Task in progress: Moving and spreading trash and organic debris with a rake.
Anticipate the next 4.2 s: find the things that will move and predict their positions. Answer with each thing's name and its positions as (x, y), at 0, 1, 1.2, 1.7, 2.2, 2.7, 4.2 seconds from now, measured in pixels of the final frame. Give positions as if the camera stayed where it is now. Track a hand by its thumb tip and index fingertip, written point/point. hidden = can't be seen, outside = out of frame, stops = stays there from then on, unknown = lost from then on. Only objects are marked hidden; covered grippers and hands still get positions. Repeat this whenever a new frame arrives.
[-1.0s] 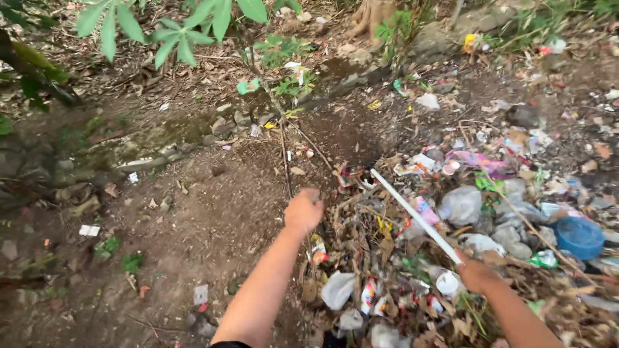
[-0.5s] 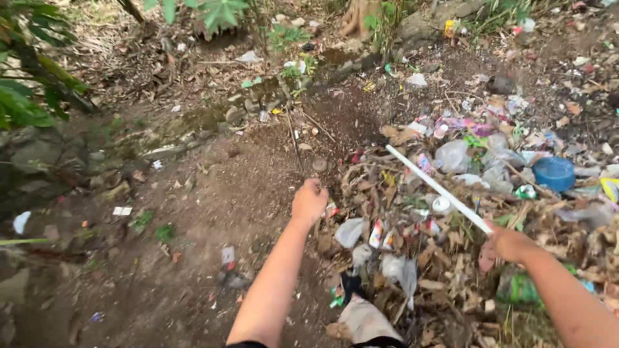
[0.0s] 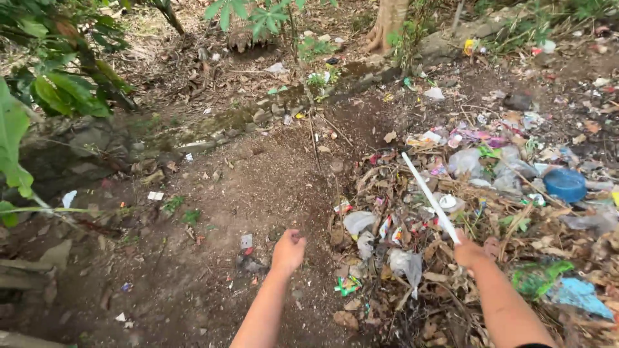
white-handled rake: (431, 199) (498, 268) (502, 287) (482, 250) (433, 151) (424, 151) (427, 178)
left hand: (304, 239)/(295, 231) (527, 286)/(532, 307) (528, 311)/(530, 317) (508, 277)/(508, 278) (453, 175)/(453, 176) (415, 164)/(412, 170) (440, 201)/(442, 208)
right hand: (454, 242)/(456, 226) outside/(545, 326) outside outside/(540, 308) (461, 226)/(460, 198) (437, 195)/(441, 180) (431, 212)/(427, 209)

